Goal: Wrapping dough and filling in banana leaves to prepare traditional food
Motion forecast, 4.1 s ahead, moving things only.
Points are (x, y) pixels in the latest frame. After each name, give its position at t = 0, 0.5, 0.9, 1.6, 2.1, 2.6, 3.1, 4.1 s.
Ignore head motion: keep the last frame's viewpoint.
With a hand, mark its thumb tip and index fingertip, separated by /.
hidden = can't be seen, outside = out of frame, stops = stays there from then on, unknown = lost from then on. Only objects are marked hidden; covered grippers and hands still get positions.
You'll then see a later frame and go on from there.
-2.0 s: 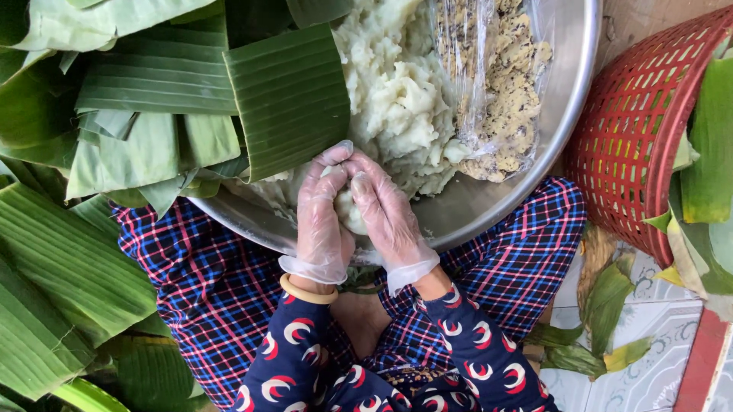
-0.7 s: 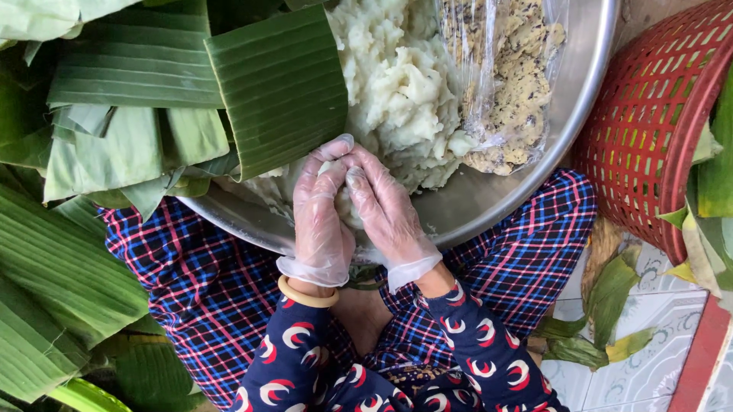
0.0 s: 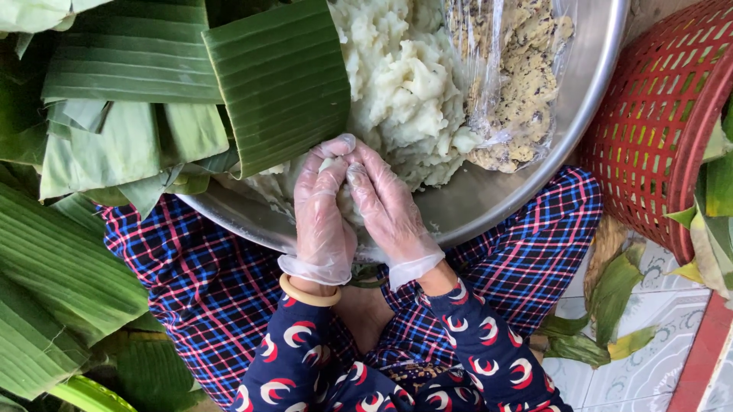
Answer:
ball of white dough: (347, 199) (348, 201) (347, 208) (366, 211) (366, 211) (341, 204) (343, 178) (357, 222)
left hand: (341, 163)/(345, 145) (337, 158)/(343, 144) (338, 168)/(333, 159) (340, 169)/(374, 144) (350, 167)/(385, 138) (319, 152)/(329, 138) (352, 170)/(335, 130) (306, 160)/(371, 137)
right hand: (355, 169)/(342, 137) (356, 158)/(338, 131) (356, 165)/(340, 147) (372, 172)/(355, 204) (368, 178)/(354, 207) (390, 203)/(390, 193) (373, 231)/(369, 229) (350, 194)/(351, 198)

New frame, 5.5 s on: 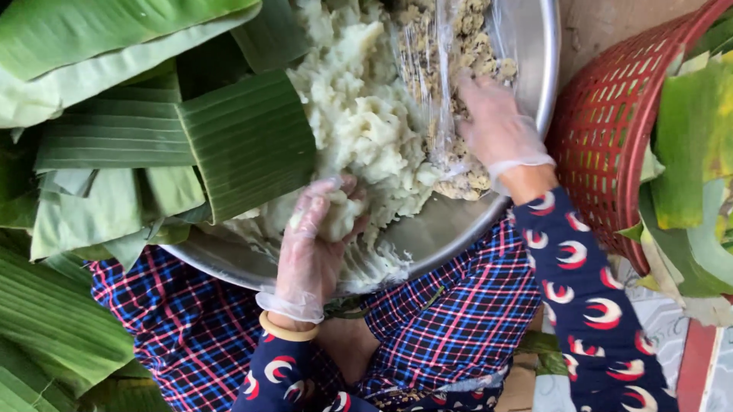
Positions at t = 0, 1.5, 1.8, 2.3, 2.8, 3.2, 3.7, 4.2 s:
ball of white dough: (336, 214) (328, 218) (330, 224) (323, 225) (316, 215) (313, 213) (313, 225) (311, 224)
left hand: (322, 201)/(334, 185) (308, 193)/(324, 168) (327, 227)/(320, 168) (303, 189)/(332, 167) (287, 193)/(313, 174) (282, 192)/(314, 181) (310, 190)/(309, 180) (277, 190)/(302, 178)
right hand: (462, 131)/(460, 73) (330, 224)/(322, 223) (354, 216)/(355, 169) (338, 225)/(321, 190) (324, 242)/(314, 239) (317, 247)/(301, 245) (329, 235)/(319, 225) (365, 256)/(360, 241)

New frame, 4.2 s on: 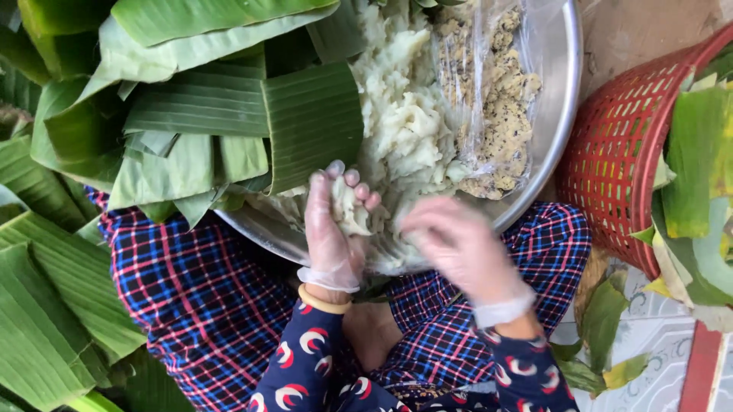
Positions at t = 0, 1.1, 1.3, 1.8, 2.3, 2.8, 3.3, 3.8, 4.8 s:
ball of white dough: (349, 208) (401, 230) (397, 235) (369, 229) (350, 224) (351, 221) (342, 219) hidden hidden
dark green banana leaf piece: (313, 126) (365, 220) (320, 202) (332, 213) (346, 194) (367, 225) (353, 199) (351, 194) (356, 216)
left hand: (323, 174)/(344, 166) (398, 270)/(382, 217) (319, 221)/(323, 207) (318, 185)/(327, 173) (318, 176)/(335, 168) (319, 160)/(346, 164) (321, 178)/(341, 181) (311, 180)/(329, 174) (320, 178)/(336, 175)
right hand: (401, 237)/(398, 222) (391, 228)/(375, 210) (393, 235)/(377, 206) (347, 214)/(325, 168) (358, 232)/(344, 200) (352, 217)/(343, 185) (362, 221)/(339, 198) (375, 248)/(331, 209) (338, 236)/(356, 215)

